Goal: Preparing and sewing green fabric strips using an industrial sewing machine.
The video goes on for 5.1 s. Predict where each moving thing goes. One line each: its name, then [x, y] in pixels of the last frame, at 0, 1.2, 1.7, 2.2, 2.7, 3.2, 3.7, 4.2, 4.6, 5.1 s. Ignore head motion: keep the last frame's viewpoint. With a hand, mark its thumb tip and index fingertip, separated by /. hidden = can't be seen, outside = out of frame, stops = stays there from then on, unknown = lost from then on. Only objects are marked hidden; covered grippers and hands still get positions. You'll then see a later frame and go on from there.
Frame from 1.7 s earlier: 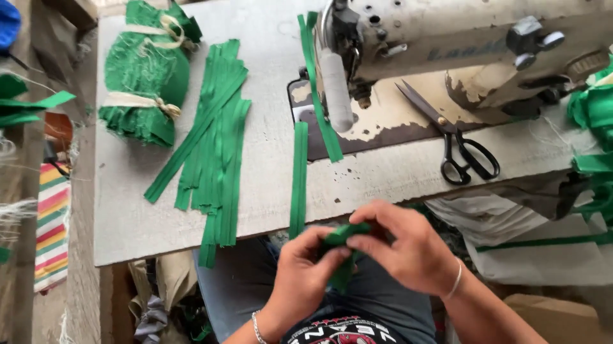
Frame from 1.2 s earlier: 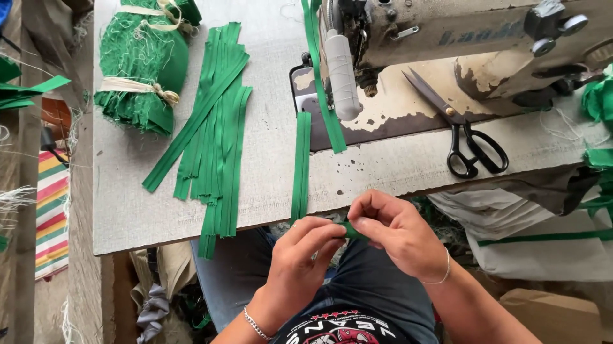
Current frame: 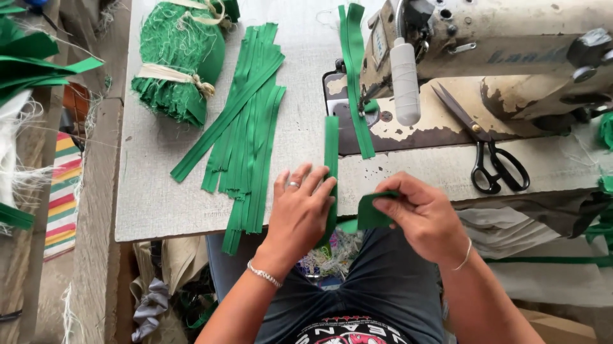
wide green fabric strip: [372, 212] [372, 200] [348, 199] [358, 190] [365, 188] [390, 198] [382, 188] [398, 201] [394, 206] [389, 205]
green zipper tape: [330, 167] [362, 189] [378, 181] [396, 159] [411, 156] [430, 159] stops
green zipper with sewn fabric strip: [354, 76] [354, 76] [354, 76] [338, 93] [339, 42] [334, 47] stops
left hand: [330, 199]/[334, 183] [362, 210]/[351, 181] [347, 125]/[348, 99] [346, 111]/[339, 71] [348, 106]/[349, 50] [377, 204]/[381, 157] [379, 179]/[376, 161] [376, 167]/[376, 163] [366, 168]/[376, 147] [378, 187]/[379, 165]
right hand: [380, 202]/[374, 198] [366, 170]/[368, 170] [349, 202]/[351, 202] [360, 196]/[364, 195] [370, 190]/[366, 188] [376, 178]/[377, 175] [386, 200]/[382, 191] [392, 214]/[394, 206] [417, 188]/[384, 200] [394, 202]/[383, 206]

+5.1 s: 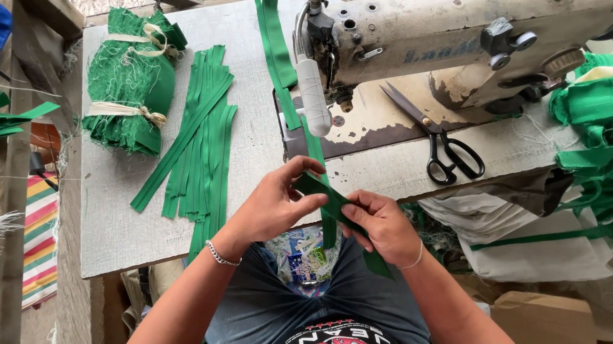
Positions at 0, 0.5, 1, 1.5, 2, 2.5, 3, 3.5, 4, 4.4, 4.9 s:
wide green fabric strip: [339, 210] [340, 201] [341, 205] [349, 203] [355, 211] [352, 191] [345, 193] [341, 192] [335, 184] [348, 198] [332, 190]
green zipper tape: [319, 167] [319, 167] [319, 167] [319, 167] [319, 167] [318, 185] [300, 179] [295, 180] [294, 186] [307, 191] [282, 190]
left hand: [321, 195]/[323, 173] [322, 193]/[324, 189] [316, 189]/[325, 172] [339, 187]/[338, 182] [349, 200]/[358, 198] [322, 170]/[316, 146] [325, 189]/[318, 159] [325, 192]/[317, 163] [325, 194]/[315, 161] [319, 183]/[318, 162] [316, 179]/[317, 156]
right hand: [346, 206]/[337, 211] [359, 201]/[345, 188] [343, 214]/[343, 194] [345, 217]/[348, 215] [354, 190]/[348, 180] [346, 160]/[348, 160] [318, 142]/[321, 137] [317, 143]/[326, 129] [345, 243]/[355, 212] [357, 250]/[363, 245] [342, 254]/[362, 241]

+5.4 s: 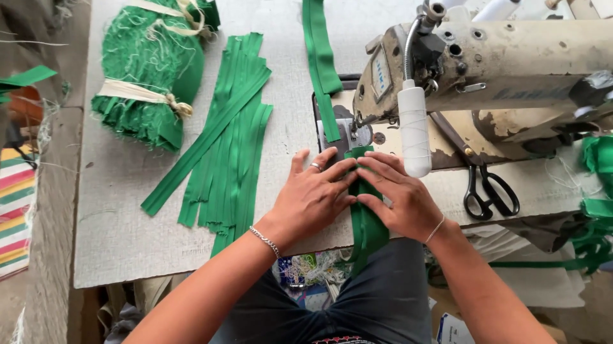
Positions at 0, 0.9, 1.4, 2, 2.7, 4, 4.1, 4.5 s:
wide green fabric strip: [371, 215] [371, 205] [377, 213] [380, 221] [380, 218] [385, 208] [388, 211] [377, 207]
green zipper tape: [355, 210] [358, 203] [367, 208] [367, 215] [370, 214] [367, 211] [366, 212] [363, 214]
left hand: [356, 199]/[355, 176] [356, 199]/[355, 176] [359, 187]/[358, 156] [351, 183]/[358, 157] [351, 178]/[355, 158] [366, 280]/[360, 266] [365, 276]/[354, 259] [377, 272]/[380, 273]
right hand: [357, 196]/[355, 170] [356, 206]/[356, 174] [358, 193]/[359, 157] [367, 182]/[361, 154] [366, 178]/[367, 159] [391, 273]/[391, 273] [394, 277]/[399, 279] [389, 284]/[382, 281]

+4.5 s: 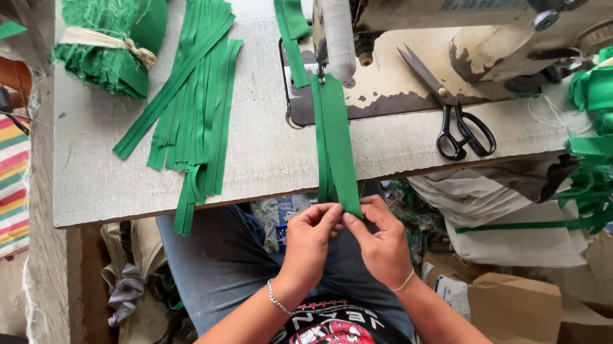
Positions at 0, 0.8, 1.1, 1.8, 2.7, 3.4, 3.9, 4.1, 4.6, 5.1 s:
green zipper tape: [321, 148] [323, 148] [323, 146] [325, 151] [325, 155] [332, 159] stops
left hand: [339, 208]/[345, 210] [343, 211]/[343, 225] [334, 211]/[335, 219] [336, 213]/[339, 210] [338, 212]/[331, 229] [323, 144]/[336, 117] [316, 161]/[331, 140] [321, 178]/[333, 157] [315, 159]/[322, 136] [327, 162]/[330, 139]
right hand: [348, 217]/[342, 214] [343, 204]/[339, 199] [350, 211]/[338, 200] [346, 212]/[337, 205] [347, 212]/[342, 204] [349, 214]/[337, 209] [348, 213]/[340, 208] stops

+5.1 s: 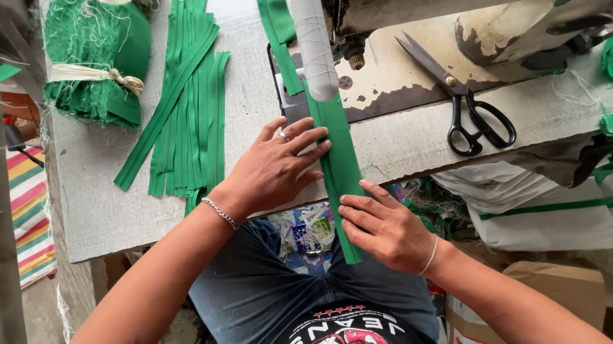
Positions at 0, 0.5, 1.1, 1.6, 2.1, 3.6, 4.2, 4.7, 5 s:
wide green fabric strip: [339, 156] [341, 151] [343, 131] [342, 112] [339, 95] [349, 91] [338, 99] [336, 96] [335, 88]
green zipper tape: [329, 170] [331, 167] [329, 147] [331, 142] [329, 138] [339, 92] [321, 99] [322, 96] [317, 81]
left hand: [325, 173]/[327, 148] [329, 176]/[330, 146] [332, 161]/[328, 134] [336, 160]/[328, 137] [326, 150]/[327, 128] [336, 152]/[343, 134] [325, 161]/[336, 138] [327, 166]/[335, 147] [326, 154]/[333, 131]
right hand: [345, 230]/[342, 225] [347, 226]/[346, 222] [344, 200]/[344, 198] [339, 170]/[337, 171] [338, 150]/[328, 149] [352, 124]/[342, 112] [358, 157]/[343, 150] [361, 165]/[342, 154] [357, 156]/[337, 144]

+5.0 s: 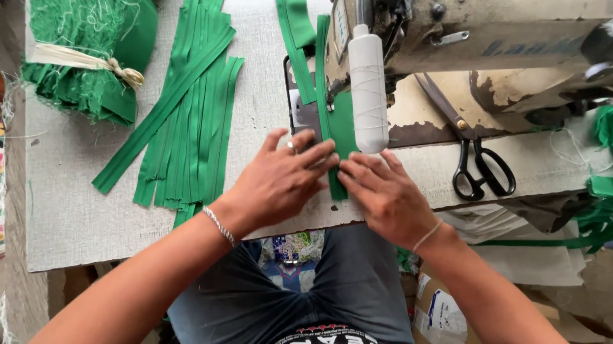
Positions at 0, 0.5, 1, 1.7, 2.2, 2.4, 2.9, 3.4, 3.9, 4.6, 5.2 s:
wide green fabric strip: [343, 119] [343, 116] [340, 117] [342, 118] [341, 116] [342, 116] [338, 120] [338, 120] [338, 115] [337, 109] [340, 99]
green zipper tape: [326, 110] [324, 102] [324, 104] [324, 102] [325, 102] [324, 102] [325, 103] [325, 103] [324, 90] [321, 69] [319, 58]
left hand: [325, 186]/[335, 162] [322, 181]/[331, 153] [326, 175]/[330, 139] [323, 178]/[330, 141] [326, 181]/[334, 149] [325, 181]/[334, 151] [327, 199]/[333, 169] [328, 214]/[334, 178] [327, 193]/[334, 153] [324, 169]/[330, 129] [320, 151]/[323, 105]
right hand: [357, 191]/[338, 176] [355, 181]/[334, 161] [345, 171]/[336, 157] [342, 165]/[334, 156] [345, 169]/[338, 159] [346, 175]/[338, 164] [342, 186]/[338, 168] [337, 191]/[335, 173] [332, 174]/[335, 151] [331, 154]/[335, 137] [336, 138]/[337, 131]

